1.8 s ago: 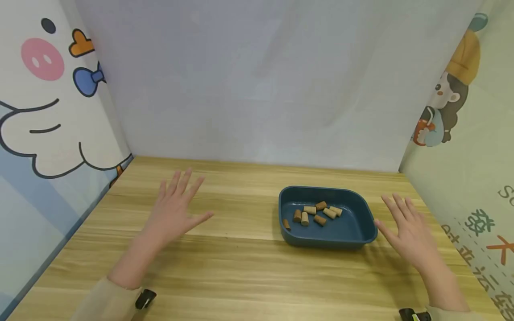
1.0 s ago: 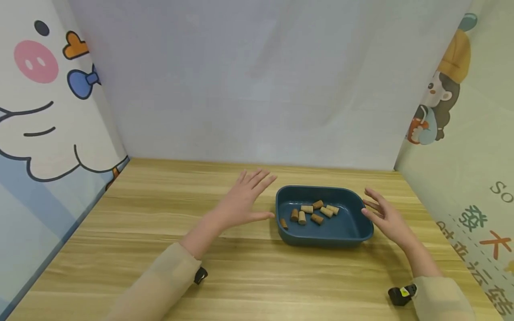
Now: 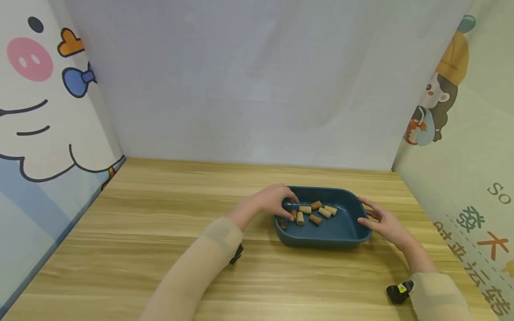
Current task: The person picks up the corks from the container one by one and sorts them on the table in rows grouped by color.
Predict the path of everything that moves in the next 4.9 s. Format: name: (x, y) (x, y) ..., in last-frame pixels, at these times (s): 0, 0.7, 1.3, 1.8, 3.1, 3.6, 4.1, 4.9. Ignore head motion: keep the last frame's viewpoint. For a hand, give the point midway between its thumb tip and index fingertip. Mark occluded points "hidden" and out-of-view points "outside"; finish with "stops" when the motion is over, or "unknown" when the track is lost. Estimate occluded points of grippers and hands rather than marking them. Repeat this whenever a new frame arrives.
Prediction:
dark brown cork: (293, 215) (293, 215) (295, 210) (288, 198) (240, 183) (240, 185) (241, 189) (241, 190)
left hand: (291, 208) (289, 214) (293, 211) (287, 199) (240, 181) (240, 184) (241, 189) (240, 189)

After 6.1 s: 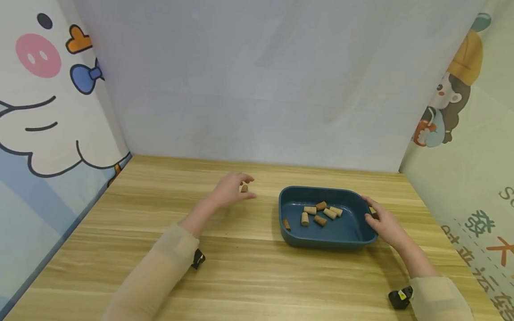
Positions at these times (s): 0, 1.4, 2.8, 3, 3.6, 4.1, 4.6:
dark brown cork: (287, 224) (287, 224) (288, 225) (288, 224) (289, 215) (288, 210) (277, 202)
left hand: (253, 186) (286, 208) (284, 221) (286, 220) (288, 214) (284, 208) (272, 199)

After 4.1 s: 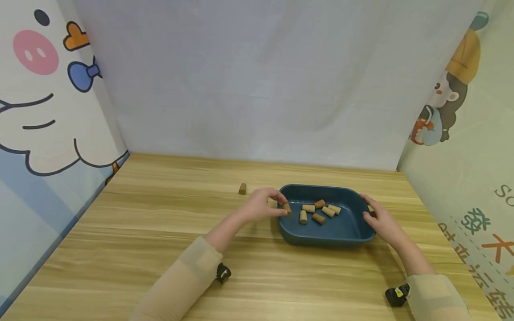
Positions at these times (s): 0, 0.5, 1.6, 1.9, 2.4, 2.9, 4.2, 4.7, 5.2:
dark brown cork: (287, 208) (276, 200) (236, 179) (231, 180) (230, 185) (229, 187) hidden (229, 187) (229, 187)
left hand: (283, 206) (272, 197) (234, 177) (229, 178) (228, 182) (228, 183) (243, 179) (271, 190) (298, 197)

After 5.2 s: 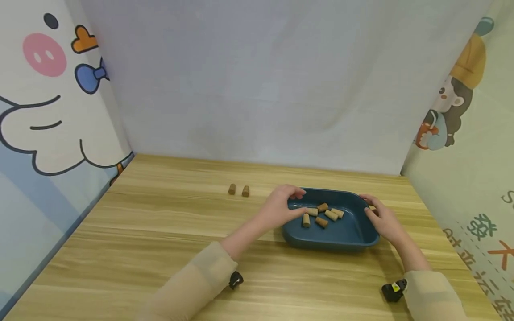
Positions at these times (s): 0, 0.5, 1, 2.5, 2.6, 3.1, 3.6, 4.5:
dark brown cork: (321, 222) (321, 222) (323, 222) (325, 215) (325, 215) (319, 212) (311, 208) (289, 201)
left hand: (301, 200) (317, 210) (318, 217) (320, 211) (319, 211) (313, 208) (309, 209) (289, 201)

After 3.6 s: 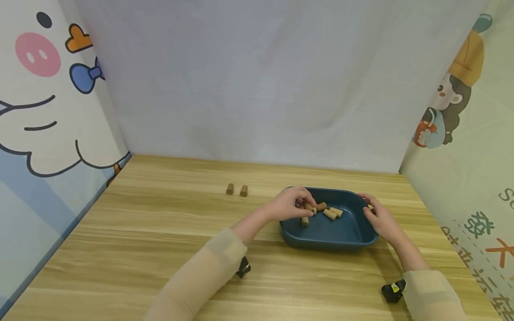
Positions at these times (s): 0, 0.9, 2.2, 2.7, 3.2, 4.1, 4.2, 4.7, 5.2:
dark brown cork: (309, 208) (288, 201) (225, 180) (220, 179) (219, 184) (217, 186) stops
left hand: (308, 209) (287, 201) (226, 179) (220, 177) (219, 181) stops

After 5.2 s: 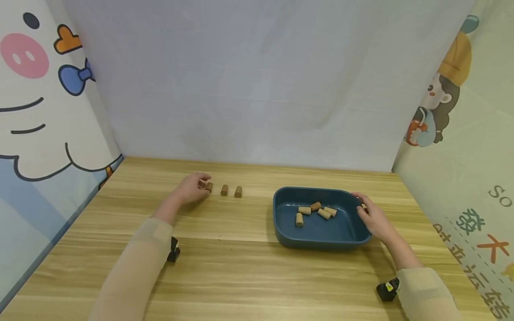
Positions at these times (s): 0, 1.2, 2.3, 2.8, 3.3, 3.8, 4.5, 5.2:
dark brown cork: (316, 206) (316, 206) (316, 206) (316, 206) (316, 206) (315, 207) (316, 217) (315, 205)
light tan cork: (324, 214) (324, 214) (324, 214) (324, 214) (324, 214) (324, 214) (325, 226) (325, 232)
left hand: (209, 183) (243, 180) (299, 194) (312, 200) (313, 202) (312, 205) (311, 213) (310, 201)

